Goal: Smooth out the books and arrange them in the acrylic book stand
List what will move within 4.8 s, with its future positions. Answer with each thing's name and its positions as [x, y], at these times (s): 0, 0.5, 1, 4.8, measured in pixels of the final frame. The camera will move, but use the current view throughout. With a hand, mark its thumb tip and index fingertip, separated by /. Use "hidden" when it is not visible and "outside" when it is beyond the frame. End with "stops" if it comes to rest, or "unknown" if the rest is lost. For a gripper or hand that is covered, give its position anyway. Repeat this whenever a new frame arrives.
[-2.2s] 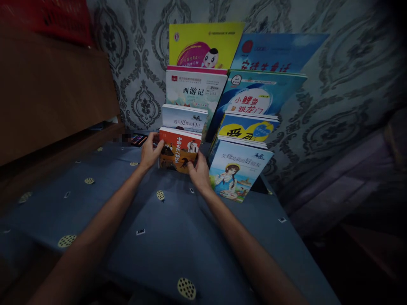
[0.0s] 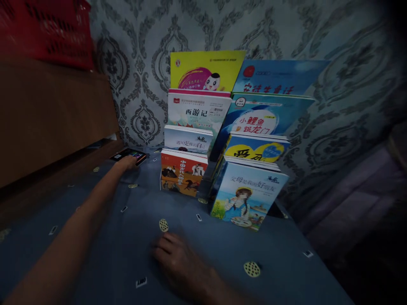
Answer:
black and orange lion-cover book: [130, 157] [130, 157] [129, 154] [129, 172]
left hand: [138, 168]/[137, 164] [141, 167]/[140, 163] [134, 161]/[132, 156] [142, 163]/[140, 161]
right hand: [157, 257]/[155, 263] [156, 258]/[154, 262] [157, 258]/[155, 263] [151, 256]/[153, 255]

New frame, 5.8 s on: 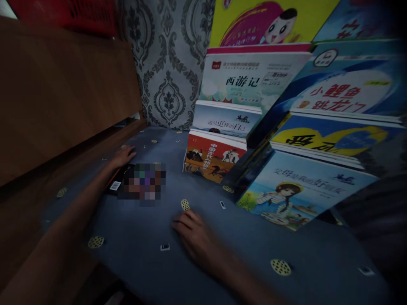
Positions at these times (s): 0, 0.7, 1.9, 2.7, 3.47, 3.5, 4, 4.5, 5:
black and orange lion-cover book: [135, 180] [157, 228] [169, 251] [163, 237] [175, 207] [178, 207] [173, 210] [176, 213] [180, 219]
left hand: [134, 151]/[133, 148] [160, 185]/[164, 188] outside/[181, 257] [137, 249]/[148, 240] [166, 163]/[160, 173] [166, 164]/[160, 173] [145, 192]/[140, 193] [145, 208]/[142, 198] [150, 227]/[159, 215]
right hand: [178, 231]/[170, 231] [186, 215]/[179, 205] [209, 221]/[200, 216] [204, 229]/[199, 211] [212, 232]/[205, 227] [212, 231]/[205, 225] [208, 236]/[199, 216] [215, 221]/[208, 210] [217, 222]/[211, 209]

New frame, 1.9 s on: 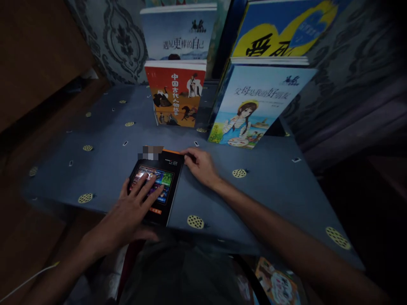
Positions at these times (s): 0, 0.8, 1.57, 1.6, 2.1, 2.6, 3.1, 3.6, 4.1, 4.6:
black and orange lion-cover book: [155, 186] [138, 170] [148, 149] [151, 149] [147, 152] [148, 152] [151, 153] [138, 169] [159, 172] [162, 170]
left hand: [160, 235]/[165, 187] [112, 180]/[121, 172] [129, 109]/[128, 124] [129, 110]/[128, 124] [116, 143]/[113, 147] [112, 150]/[112, 146] [119, 162]/[124, 150] [124, 137]/[122, 130] [160, 137]/[165, 130] [169, 129]/[169, 128]
right hand: [185, 157]/[177, 156] [176, 158]/[171, 148] [179, 155]/[178, 159] [180, 154]/[178, 157] [178, 160]/[172, 151] [184, 149]/[180, 146] [185, 149]/[182, 143] [195, 141]/[178, 165] [178, 156]/[177, 162] [175, 162]/[170, 161]

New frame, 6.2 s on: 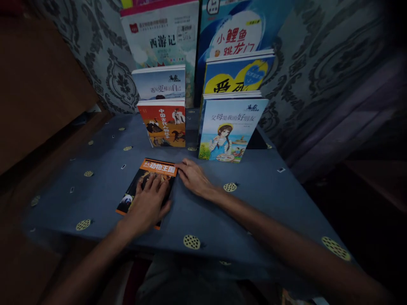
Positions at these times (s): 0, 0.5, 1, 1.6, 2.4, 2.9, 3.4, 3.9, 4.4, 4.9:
black and orange lion-cover book: [148, 191] [143, 184] [147, 186] [149, 183] [145, 186] [149, 180] [151, 178] stops
left hand: [165, 198]/[167, 182] [165, 193]/[165, 182] [173, 183]/[167, 181] [168, 178]/[164, 184] [141, 209]/[138, 187] [146, 212]/[145, 190] [148, 208]/[148, 195] [145, 200]/[146, 194] [140, 199]/[147, 193] [148, 201]/[146, 196]
right hand: [179, 171]/[173, 171] [183, 179]/[171, 181] [190, 176]/[174, 178] [192, 173]/[176, 162] [180, 187]/[173, 188] [180, 166]/[171, 163] [170, 182]/[156, 180] [165, 188]/[151, 187] stops

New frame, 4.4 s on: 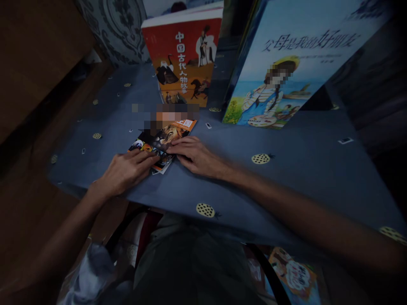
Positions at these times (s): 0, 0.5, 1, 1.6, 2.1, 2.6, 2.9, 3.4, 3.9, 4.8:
left hand: [151, 165]/[158, 159] [159, 167]/[157, 162] [153, 170]/[164, 165] [155, 164]/[160, 160] [159, 167]/[157, 167] [160, 168]/[161, 168] [159, 171]/[162, 169] [154, 136]/[153, 126] [159, 121]/[155, 122] [157, 119]/[158, 116]
right hand: [178, 156]/[164, 154] [177, 155]/[164, 155] [177, 155]/[164, 156] [167, 165]/[163, 160] [159, 167]/[163, 165] [162, 159]/[165, 164] [164, 162]/[162, 163] [166, 175]/[160, 169] [175, 150]/[176, 135] [188, 135]/[192, 110]

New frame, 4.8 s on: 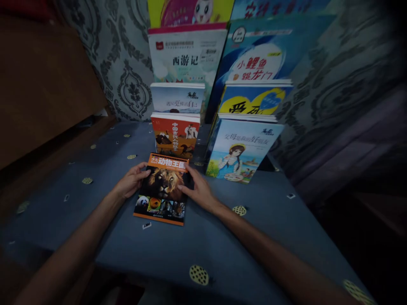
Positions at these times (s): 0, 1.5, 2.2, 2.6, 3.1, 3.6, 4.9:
black and orange lion-cover book: [163, 189] [182, 182] [181, 171] [181, 172] [180, 175] [186, 173] [153, 170]
left hand: [154, 172]/[153, 167] [169, 178]/[171, 168] [171, 179]/[171, 170] [171, 181]/[170, 172] [171, 183]/[171, 173] [170, 176]/[173, 168] [152, 164]/[160, 160]
right hand: [178, 185]/[182, 164] [198, 180]/[195, 177] [199, 178]/[193, 175] [199, 181]/[193, 178] [203, 185]/[196, 181] [204, 180]/[200, 182] [192, 177]/[178, 168]

